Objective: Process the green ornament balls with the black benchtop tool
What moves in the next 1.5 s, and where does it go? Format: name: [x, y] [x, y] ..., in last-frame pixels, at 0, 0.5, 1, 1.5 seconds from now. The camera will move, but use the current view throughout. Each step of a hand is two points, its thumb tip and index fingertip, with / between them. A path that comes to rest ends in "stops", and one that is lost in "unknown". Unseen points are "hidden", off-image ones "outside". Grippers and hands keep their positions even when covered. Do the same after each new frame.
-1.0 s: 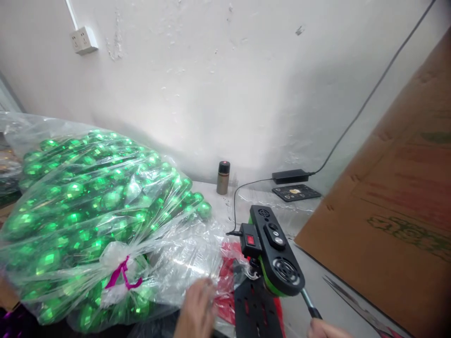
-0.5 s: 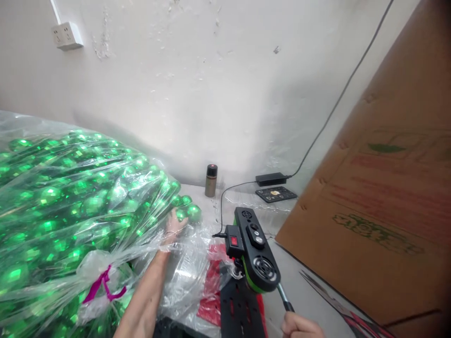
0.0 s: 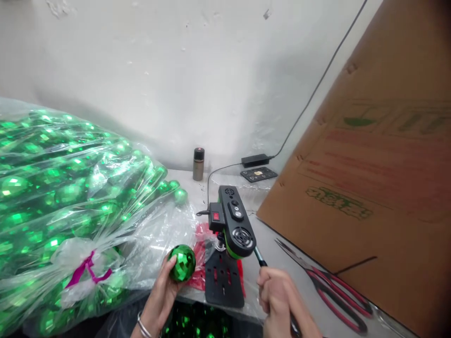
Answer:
green faceted ornament ball: [183, 263] [215, 265] [224, 270] [225, 271]
left hand: [177, 254]/[178, 251] [221, 273]/[207, 247] [228, 280]/[216, 252] [232, 280]/[219, 252]

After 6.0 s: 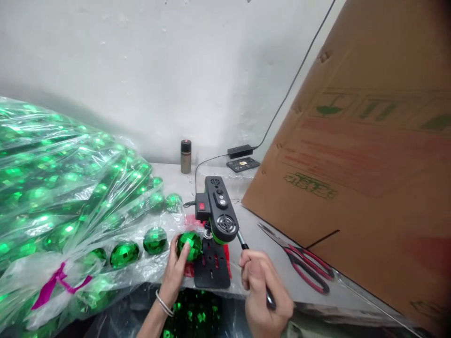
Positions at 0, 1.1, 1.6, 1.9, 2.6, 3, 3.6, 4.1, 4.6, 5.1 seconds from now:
green faceted ornament ball: [190, 247] [213, 257] [207, 250] [214, 260] [214, 258] [214, 258] [214, 257] [215, 257] [216, 256] [188, 311]
left hand: [187, 242]/[183, 233] [209, 270]/[205, 241] [209, 266]/[203, 235] [220, 273]/[212, 241] [221, 269]/[209, 242] [221, 268]/[209, 241] [221, 269]/[209, 241] [221, 269]/[210, 241] [223, 270]/[211, 239] [184, 293]/[180, 266]
right hand: [250, 261]/[242, 281] [256, 247]/[246, 272] [255, 250]/[247, 275] [256, 251]/[246, 276] [253, 268]/[241, 289] [253, 272]/[239, 288] [250, 274]/[239, 290] [253, 271]/[241, 289] [253, 258]/[240, 284] [251, 261]/[244, 288]

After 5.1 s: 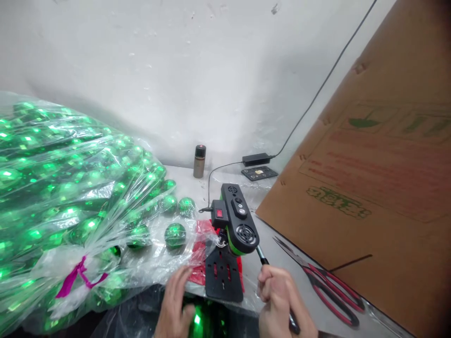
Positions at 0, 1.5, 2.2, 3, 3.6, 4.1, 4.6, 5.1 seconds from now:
green faceted ornament ball: [175, 237] [203, 255] [214, 265] [222, 263] stops
left hand: [193, 300]/[189, 271] [205, 253]/[200, 244] [218, 274]/[207, 248] [228, 274]/[215, 248] stops
right hand: [273, 277]/[263, 305] [276, 265]/[266, 291] [274, 272]/[266, 293] [273, 273]/[265, 294] [270, 284]/[260, 304] [270, 290]/[253, 300] stops

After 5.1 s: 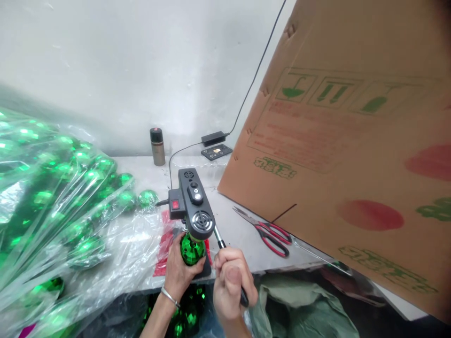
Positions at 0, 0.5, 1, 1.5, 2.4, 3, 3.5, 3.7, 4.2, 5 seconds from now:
green faceted ornament ball: [192, 248] [194, 249] [190, 278] hidden hidden hidden hidden hidden hidden hidden
green faceted ornament ball: [88, 252] [88, 252] [88, 252] [89, 249] [184, 248] [193, 251] stops
left hand: [199, 255]/[182, 233] [199, 254]/[185, 233] [198, 288]/[182, 259] [100, 246]/[89, 237] [190, 254]/[176, 233] [201, 259]/[188, 234] stops
right hand: [228, 265]/[215, 279] [230, 267]/[215, 286] [232, 248]/[224, 279] unknown

